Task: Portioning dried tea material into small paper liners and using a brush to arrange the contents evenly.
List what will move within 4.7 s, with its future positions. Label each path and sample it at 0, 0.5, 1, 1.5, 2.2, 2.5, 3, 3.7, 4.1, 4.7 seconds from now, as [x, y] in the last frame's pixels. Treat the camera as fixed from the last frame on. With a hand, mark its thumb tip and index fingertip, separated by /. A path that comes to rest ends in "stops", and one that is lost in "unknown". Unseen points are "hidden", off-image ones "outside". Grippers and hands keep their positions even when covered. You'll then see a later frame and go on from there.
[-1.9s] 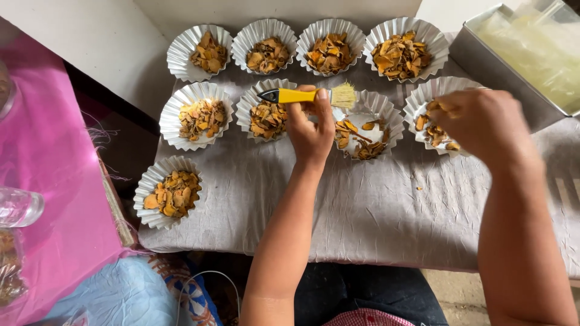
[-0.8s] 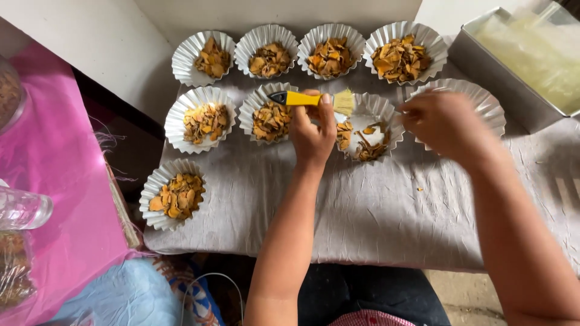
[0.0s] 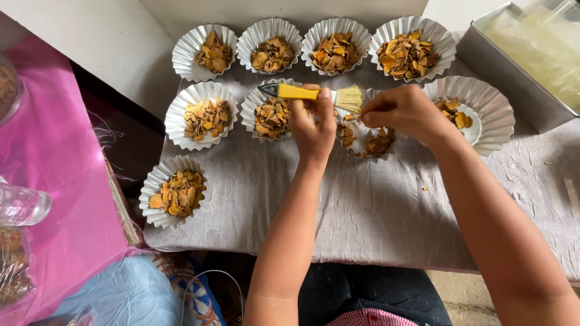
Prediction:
left hand: [324, 92]/[318, 89] [319, 92]/[315, 90] [331, 94]/[326, 93] [326, 91]/[319, 89] [338, 99]/[332, 94] [337, 97]/[330, 93] [331, 94]/[323, 90] [328, 95]/[323, 92] [324, 90]/[314, 88] [322, 91]/[315, 87]
right hand: [364, 117]/[364, 115] [424, 100]/[420, 93] [376, 154]/[374, 134] [370, 116]/[366, 107] [440, 99]/[434, 84] [420, 119]/[419, 101] [361, 131]/[360, 124] [456, 121]/[455, 107] [372, 129]/[372, 115] [367, 113]/[367, 106]

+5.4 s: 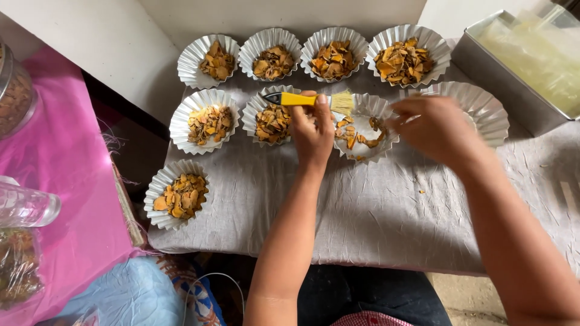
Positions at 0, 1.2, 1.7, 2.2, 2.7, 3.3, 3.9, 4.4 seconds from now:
right hand: [393, 125]/[389, 115] [455, 88]/[458, 76] [391, 127]/[389, 120] [357, 131]/[357, 125] [340, 143]/[343, 128] [366, 108]/[365, 104] [459, 89]/[462, 78] [381, 133]/[382, 118]

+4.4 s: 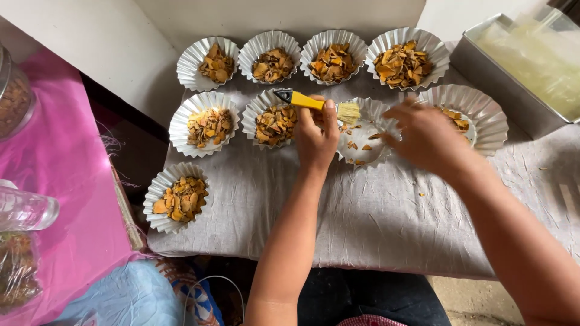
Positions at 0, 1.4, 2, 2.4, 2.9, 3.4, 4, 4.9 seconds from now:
yellow-handled brush: [316, 104] [305, 107] [304, 104] [303, 106] [298, 106] [294, 103] [303, 104] [293, 104]
left hand: [329, 105]/[324, 103] [317, 100]/[311, 100] [315, 100]/[310, 100] [312, 101]/[308, 101] [308, 100]/[304, 101] [303, 99]/[300, 99] [313, 101]/[311, 100] [304, 99]/[298, 98]
right hand: [382, 136]/[383, 121] [347, 145]/[355, 132] [343, 162]/[346, 130] [336, 152]/[349, 135] [338, 146]/[339, 138] [343, 136]/[348, 133] [437, 111]/[440, 109] [333, 151]/[341, 140]

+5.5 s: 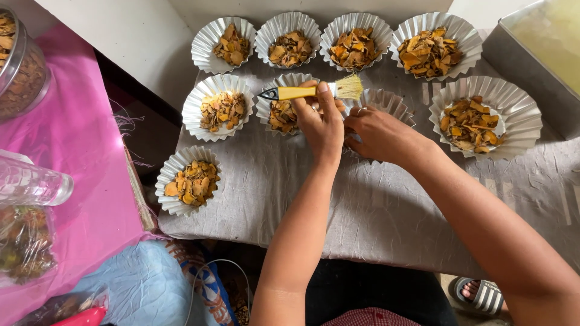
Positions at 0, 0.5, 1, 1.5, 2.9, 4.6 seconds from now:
fluted silver cup: [378, 124] [378, 124] [378, 124] [378, 124] [378, 124] [510, 199]
right hand: [347, 140]/[349, 132] [367, 111]/[365, 105] [464, 117]/[463, 105] [362, 139]/[365, 123] [343, 142]/[353, 140] [508, 263]/[507, 246]

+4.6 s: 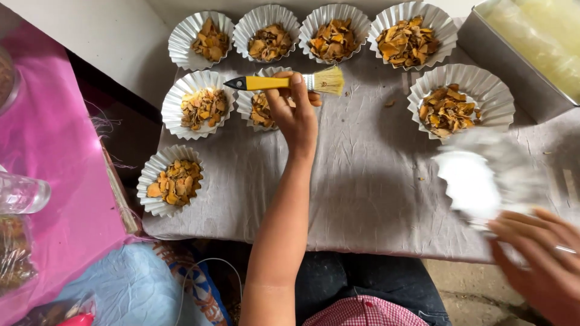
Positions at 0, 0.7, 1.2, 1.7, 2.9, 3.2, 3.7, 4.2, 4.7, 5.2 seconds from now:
yellow-handled brush: [285, 82] [256, 47] [267, 70] [263, 65] stops
fluted silver cup: [489, 181] [546, 194] outside stops
fluted silver cup: [460, 103] [460, 103] [460, 103] [396, 103] [385, 108] stops
small clear plastic bag: hidden hidden hidden hidden [512, 63] [515, 153] [470, 162] [439, 170] [449, 95] [440, 104]
left hand: [296, 80]/[294, 77] [257, 55]/[264, 36] [242, 84]/[273, 55] [382, 152]/[381, 123] [427, 153]/[425, 114] [465, 140]/[478, 110] [441, 183]/[460, 172] [446, 197]/[428, 170] [372, 129]/[372, 98] [385, 143]/[380, 108]

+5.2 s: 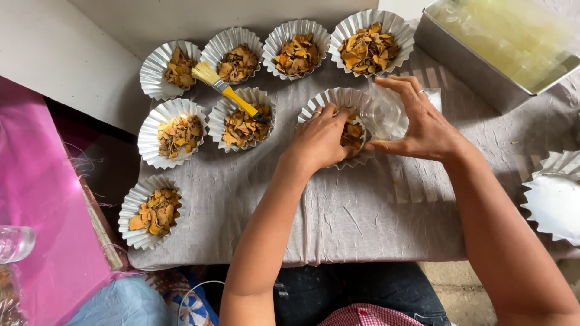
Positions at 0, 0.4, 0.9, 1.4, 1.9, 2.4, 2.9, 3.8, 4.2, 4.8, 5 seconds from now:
small clear plastic bag: [397, 111] [398, 110] [389, 113] [383, 114] [393, 106] [392, 112] [395, 111] [382, 116] [381, 115] [410, 97] [399, 103]
left hand: [355, 153]/[346, 118] [342, 135]/[347, 120] [349, 127]/[354, 108] [343, 123]/[357, 106] [338, 149]/[343, 123] [335, 142]/[340, 133] [337, 125]/[344, 114] [359, 114]/[366, 109] [362, 111]/[361, 103] [352, 111]/[354, 95] [358, 143]/[361, 119]
right hand: [366, 150]/[374, 79] [364, 155]/[373, 79] [356, 157]/[366, 83] [351, 155]/[365, 79] [369, 140]/[387, 68] [366, 152]/[376, 82] [365, 154]/[374, 85] [353, 153]/[368, 80] [351, 149]/[371, 76] [386, 131]/[409, 60] [374, 137]/[398, 65]

